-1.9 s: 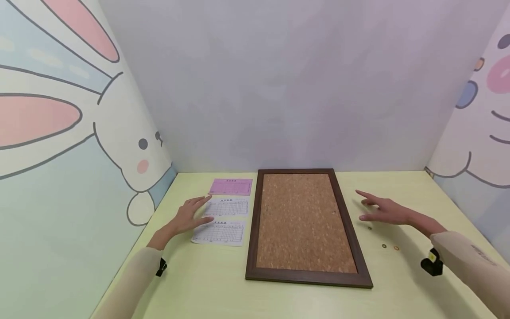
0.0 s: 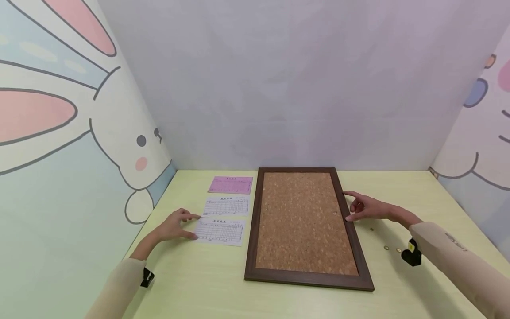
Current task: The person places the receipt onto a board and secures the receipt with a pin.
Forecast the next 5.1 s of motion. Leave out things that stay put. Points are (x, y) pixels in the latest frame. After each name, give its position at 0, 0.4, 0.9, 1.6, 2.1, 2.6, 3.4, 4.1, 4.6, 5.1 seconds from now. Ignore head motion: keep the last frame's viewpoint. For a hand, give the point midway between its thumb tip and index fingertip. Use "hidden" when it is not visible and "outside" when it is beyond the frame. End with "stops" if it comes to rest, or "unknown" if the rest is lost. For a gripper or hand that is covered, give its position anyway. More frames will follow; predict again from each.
white paper receipt: (219, 232) (218, 229) (217, 229) (214, 228) (215, 222) (218, 212) (233, 196) (256, 197) (273, 196) (283, 199)
left hand: (196, 231) (195, 232) (193, 232) (188, 228) (189, 224) (191, 216) (203, 202) (229, 199) (244, 196) (254, 198)
right hand: (348, 207) (348, 206) (348, 207) (349, 207) (354, 210) (357, 207) (351, 202) (336, 199) (324, 197) (313, 197)

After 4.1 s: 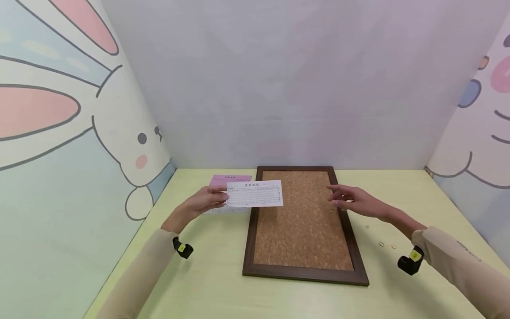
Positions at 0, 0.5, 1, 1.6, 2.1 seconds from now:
white paper receipt: (254, 194) (271, 193) (281, 196) (285, 196) (290, 188)
left hand: (228, 196) (243, 193) (252, 195) (257, 195) (264, 189)
right hand: (332, 196) (320, 194) (310, 194) (312, 194) (317, 187)

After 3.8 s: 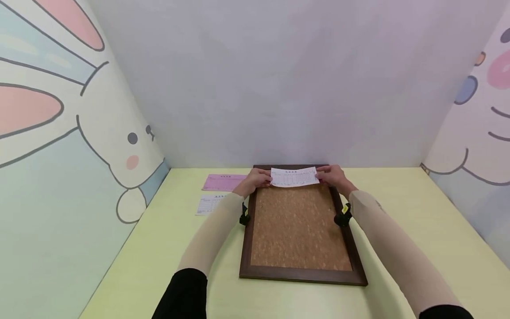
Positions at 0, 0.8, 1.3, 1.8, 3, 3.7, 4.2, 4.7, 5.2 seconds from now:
small metal thumbtack: hidden hidden hidden hidden (365, 225) (364, 224) (361, 214) (354, 210) (361, 205)
right hand: (318, 174) (317, 179) (317, 179) (321, 184) (367, 219) (369, 228) (364, 218) (359, 211) (365, 208)

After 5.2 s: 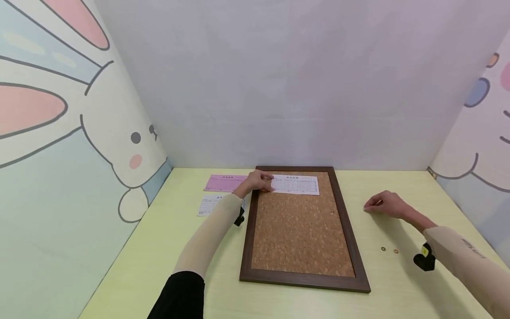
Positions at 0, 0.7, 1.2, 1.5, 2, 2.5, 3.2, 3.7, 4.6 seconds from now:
small metal thumbtack: (365, 209) (363, 209) (363, 210) (361, 210) (362, 211) (359, 204) (336, 181) (307, 166) (293, 173)
right hand: (369, 212) (368, 215) (368, 216) (368, 215) (366, 217) (363, 206) (339, 182) (310, 168) (295, 174)

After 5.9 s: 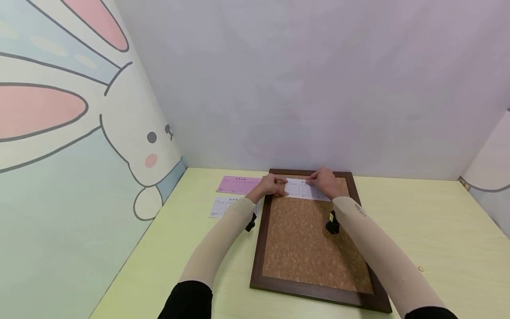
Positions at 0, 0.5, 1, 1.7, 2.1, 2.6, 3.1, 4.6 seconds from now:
white paper receipt: (306, 191) (304, 192) (305, 198) (310, 198) (312, 197) (319, 206) stops
white paper receipt: (222, 207) (222, 207) (222, 207) (222, 207) (222, 207) (222, 207) (222, 207) (232, 213)
left hand: (289, 189) (289, 190) (289, 190) (288, 190) (288, 189) (288, 191) (248, 195) (215, 207)
right hand: (309, 183) (310, 186) (312, 185) (324, 186) (352, 189) (361, 198) stops

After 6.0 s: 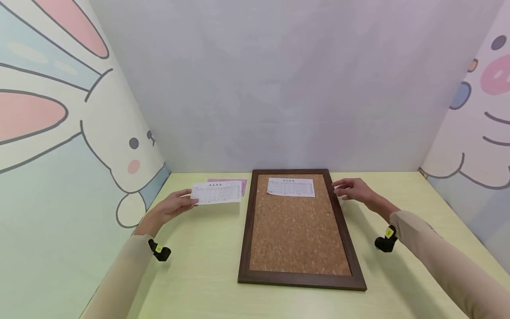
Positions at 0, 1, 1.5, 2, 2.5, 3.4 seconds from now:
white paper receipt: (217, 192) (268, 187) (276, 189) (280, 190) (285, 198) (291, 210)
left hand: (193, 198) (245, 192) (256, 196) (259, 196) (266, 201) (266, 208)
right hand: (337, 190) (303, 191) (302, 192) (306, 188) (312, 199) (316, 212)

